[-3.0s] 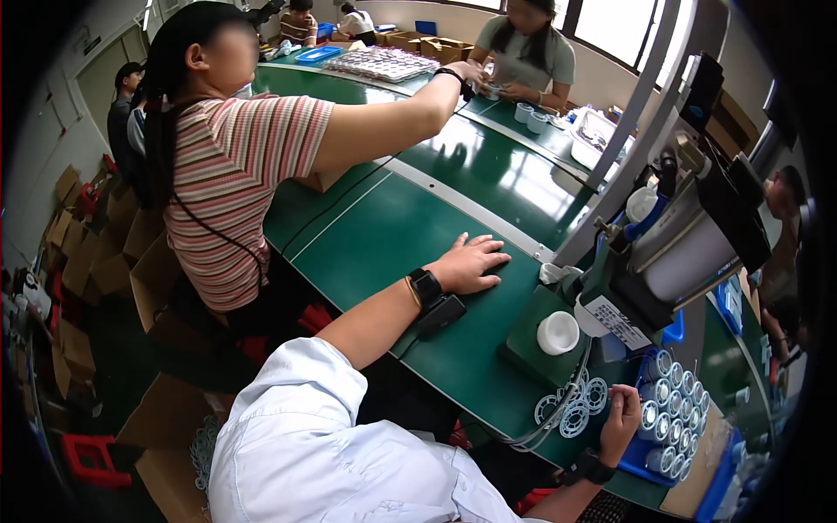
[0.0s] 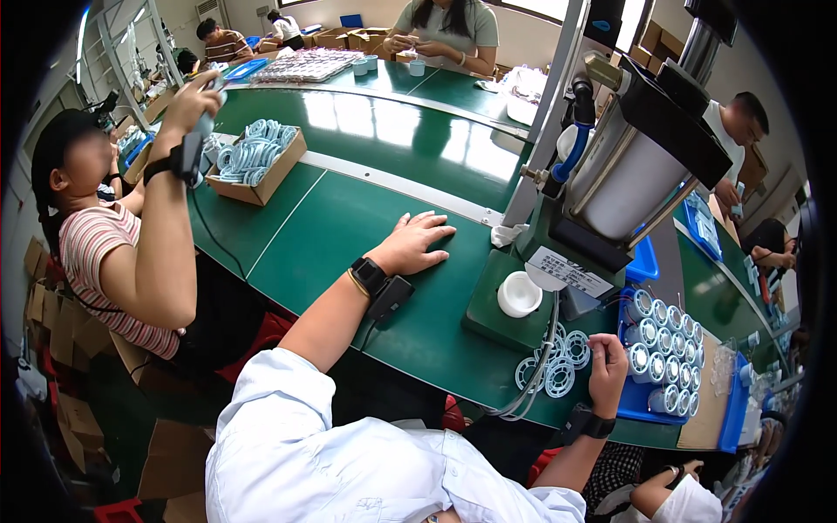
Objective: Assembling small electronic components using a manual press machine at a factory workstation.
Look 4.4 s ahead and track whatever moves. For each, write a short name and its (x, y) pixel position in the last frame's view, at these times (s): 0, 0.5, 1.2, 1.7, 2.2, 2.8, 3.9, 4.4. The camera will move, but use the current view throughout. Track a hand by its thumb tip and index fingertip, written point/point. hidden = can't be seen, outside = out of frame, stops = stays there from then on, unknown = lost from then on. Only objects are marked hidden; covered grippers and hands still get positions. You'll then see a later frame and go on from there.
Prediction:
left hand: (443, 258)/(450, 230) (444, 258)/(452, 230) (442, 258)/(451, 230) (443, 259)/(449, 231) (427, 256)/(433, 230) (416, 247)/(429, 224) stops

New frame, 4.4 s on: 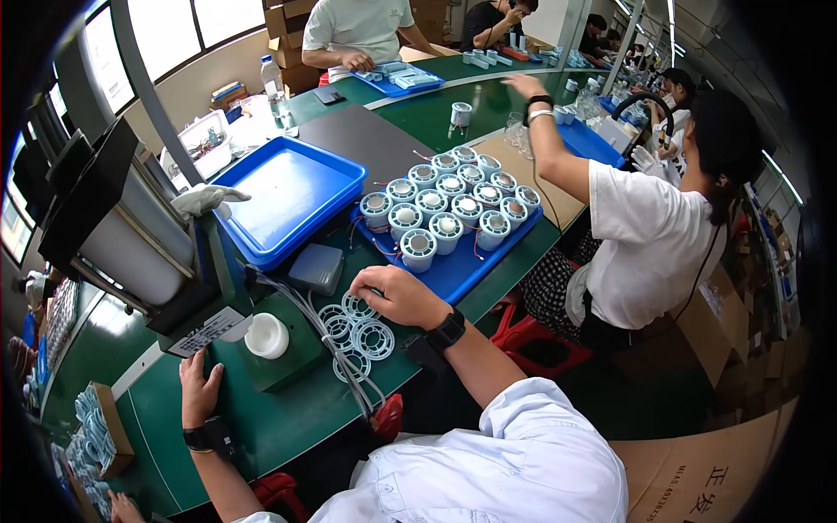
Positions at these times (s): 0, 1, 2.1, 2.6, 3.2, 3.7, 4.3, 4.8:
light blue cylindrical motor housing: hidden (151, 443) (204, 400) (233, 384) (235, 382) (222, 372) (269, 322) (273, 326)
left hand: (218, 372)/(206, 343) (223, 372)/(208, 343) (222, 402)/(194, 372) (248, 399)/(220, 363) (248, 399)/(225, 370) (244, 386)/(213, 358) (285, 340)/(262, 332) (218, 341)/(215, 330)
right hand: (361, 295)/(357, 294) (366, 293)/(361, 292) (367, 291)/(363, 291) (368, 292)/(362, 292) (367, 291)/(362, 290) (372, 283)/(367, 284) (379, 269)/(372, 272) (334, 291)/(320, 279)

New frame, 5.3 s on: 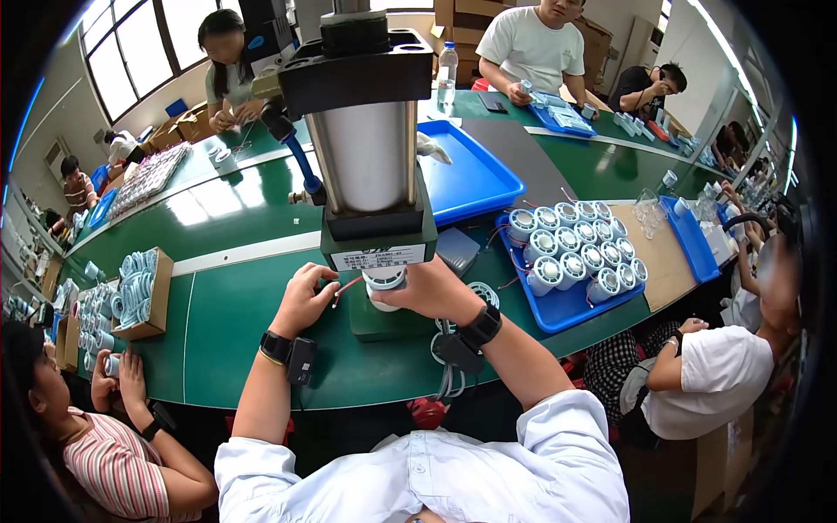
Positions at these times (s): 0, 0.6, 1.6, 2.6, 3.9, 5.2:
light blue cylindrical motor housing: (385, 281) (588, 288) stops
light blue cylindrical motor housing: hidden hidden hidden hidden (189, 335) (280, 320)
left hand: (333, 287)/(328, 282) (327, 285)/(325, 276) (337, 304)/(332, 273) (337, 306)/(334, 273) (335, 300)/(337, 273) (300, 341)/(281, 304)
right hand: (375, 295)/(370, 260) (576, 300)/(600, 273) (467, 285)/(462, 256) (492, 273)/(487, 269) unknown

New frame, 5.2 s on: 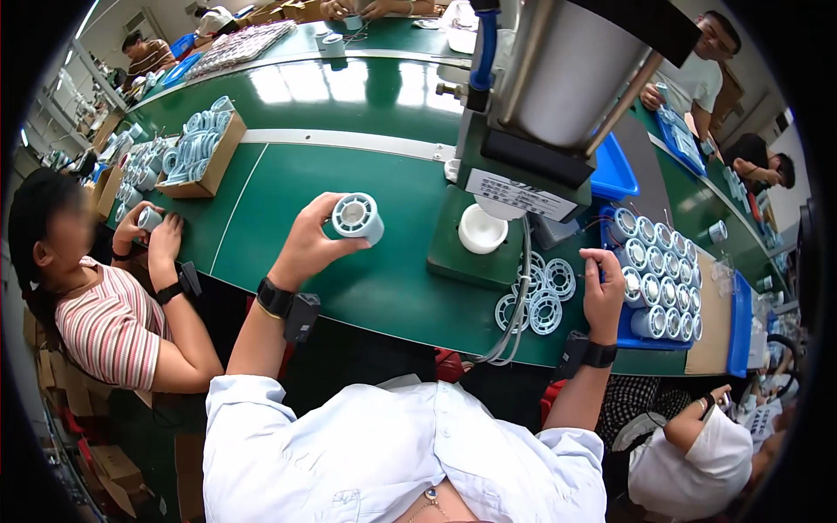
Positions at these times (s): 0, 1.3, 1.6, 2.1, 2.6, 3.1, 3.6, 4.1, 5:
light blue cylindrical motor housing: (357, 218) (493, 212) (607, 292) (684, 343) stops
blue tray of motor housings: (651, 284) (651, 284) (651, 284) (651, 284) (652, 287) (669, 301) (689, 319) stops
left hand: (367, 246)/(361, 202) (401, 214)/(401, 184) (394, 213)/(399, 181) (394, 213)/(398, 180) (396, 216)/(397, 183) (391, 217)/(388, 189) (387, 215)/(382, 188) (380, 205)/(386, 178) (375, 204)/(385, 177)
right hand: (590, 260)/(586, 254) (475, 231)/(494, 187) (574, 301)/(611, 267) (644, 355)/(652, 345) (648, 329)/(648, 323) (663, 346)/(665, 341) (678, 361)/(677, 358) (729, 361)/(726, 360) (730, 364)/(730, 362)

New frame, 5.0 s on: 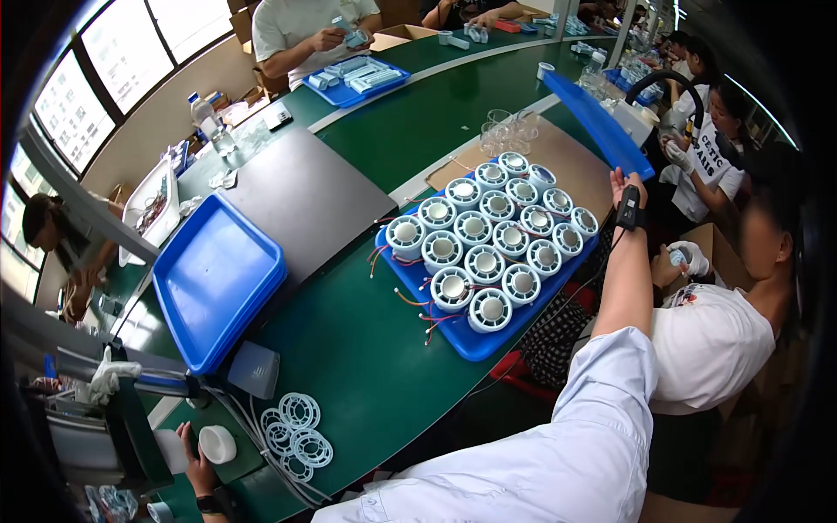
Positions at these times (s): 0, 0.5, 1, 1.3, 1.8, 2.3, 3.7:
light blue cylindrical motor housing: (160, 513) (160, 513) (160, 513) (160, 513) (160, 513) (160, 513) (180, 483)
blue tray of motor housings: (487, 255) (487, 255) (487, 255) (487, 255) (528, 225) (544, 205) hidden
empty blue plastic tray: (598, 124) (457, 131) (377, 362) (357, 412) (365, 392) (393, 354) (382, 314)
left hand: (201, 445)/(188, 423) (195, 439)/(186, 426) (311, 520)/(288, 507) (316, 498)/(312, 492) (326, 487)/(325, 480) (362, 450)/(360, 437) (192, 495)/(160, 475)
right hand: (627, 172)/(625, 170) (620, 194)/(608, 183) (524, 355)/(507, 338) (558, 312)/(545, 306) (574, 251)/(569, 246) (592, 230)/(588, 228) (340, 420)/(337, 411)

